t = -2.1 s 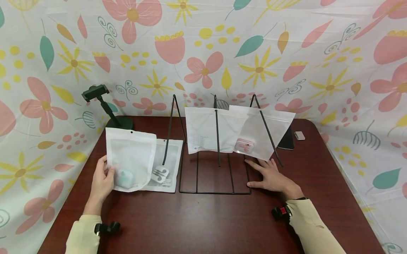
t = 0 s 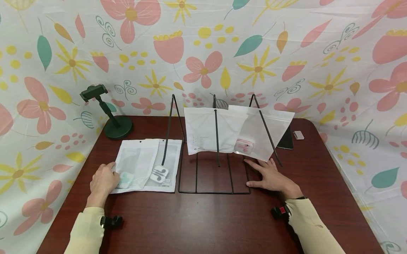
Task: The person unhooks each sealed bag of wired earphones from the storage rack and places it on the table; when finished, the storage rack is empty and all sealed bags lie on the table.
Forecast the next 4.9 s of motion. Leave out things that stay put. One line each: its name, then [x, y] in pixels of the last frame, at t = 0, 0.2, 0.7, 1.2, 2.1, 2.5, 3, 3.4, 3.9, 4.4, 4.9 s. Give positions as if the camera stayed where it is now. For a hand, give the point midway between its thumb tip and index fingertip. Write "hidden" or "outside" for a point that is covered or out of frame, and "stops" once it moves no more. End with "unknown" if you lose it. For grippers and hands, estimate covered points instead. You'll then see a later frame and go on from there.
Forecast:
left hand: [121, 168] [121, 168] [122, 166] [143, 154] [173, 142] [183, 139] [191, 136] [195, 135] [199, 131] stops

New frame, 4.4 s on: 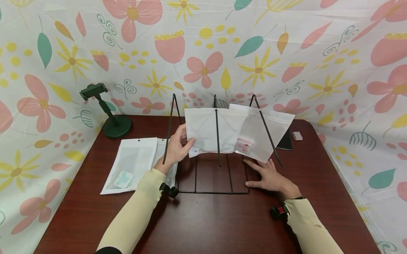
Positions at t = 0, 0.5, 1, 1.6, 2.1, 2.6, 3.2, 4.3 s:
white sealed bag with white earphone case: [214, 131] [214, 133] [213, 134] [214, 141] [214, 145] [214, 149] [214, 155] [213, 165]
left hand: [200, 132] [200, 134] [200, 137] [199, 141] [199, 145] [199, 149] [199, 154] [199, 163]

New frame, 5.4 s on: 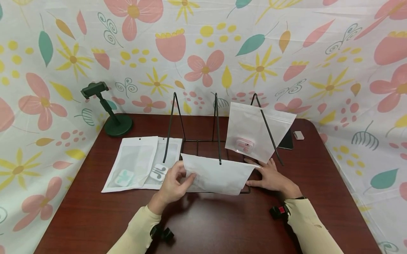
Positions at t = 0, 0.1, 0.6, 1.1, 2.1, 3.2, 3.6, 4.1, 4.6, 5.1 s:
white sealed bag with white earphone case: [216, 175] [215, 176] [216, 179] [214, 181] [199, 187] [163, 184] [150, 182] [129, 179] [118, 170] [110, 162]
left hand: [200, 171] [200, 172] [200, 175] [197, 179] [183, 184] [149, 183] [137, 182] [118, 178] [104, 169] [96, 161]

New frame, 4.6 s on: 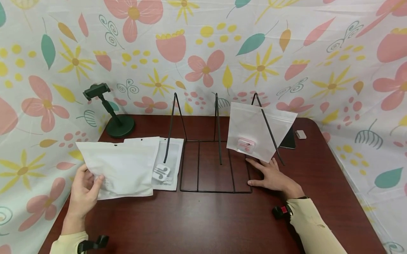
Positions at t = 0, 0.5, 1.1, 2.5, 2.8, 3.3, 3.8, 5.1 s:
white sealed bag with white earphone case: [120, 170] [112, 163] [109, 160] [112, 169] [112, 169] [112, 170] [113, 169] [108, 169]
left hand: [106, 169] [98, 161] [96, 156] [99, 167] [99, 169] [101, 170] [102, 169] [170, 166]

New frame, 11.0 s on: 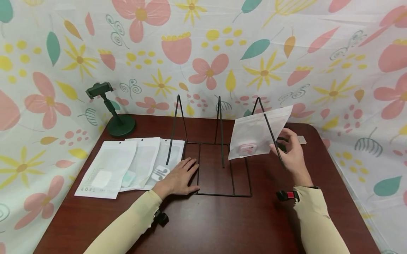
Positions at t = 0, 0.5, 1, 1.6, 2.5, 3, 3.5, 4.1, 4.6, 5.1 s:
white sealed bag with pink earphones: [257, 134] [256, 134] [256, 134] [257, 136] [263, 145] [264, 149] [264, 155] [266, 159] [268, 162] [269, 164]
right hand: [283, 138] [278, 136] [273, 139] [272, 142] [276, 153] [279, 158] [279, 162] [281, 167] [284, 169] [285, 171]

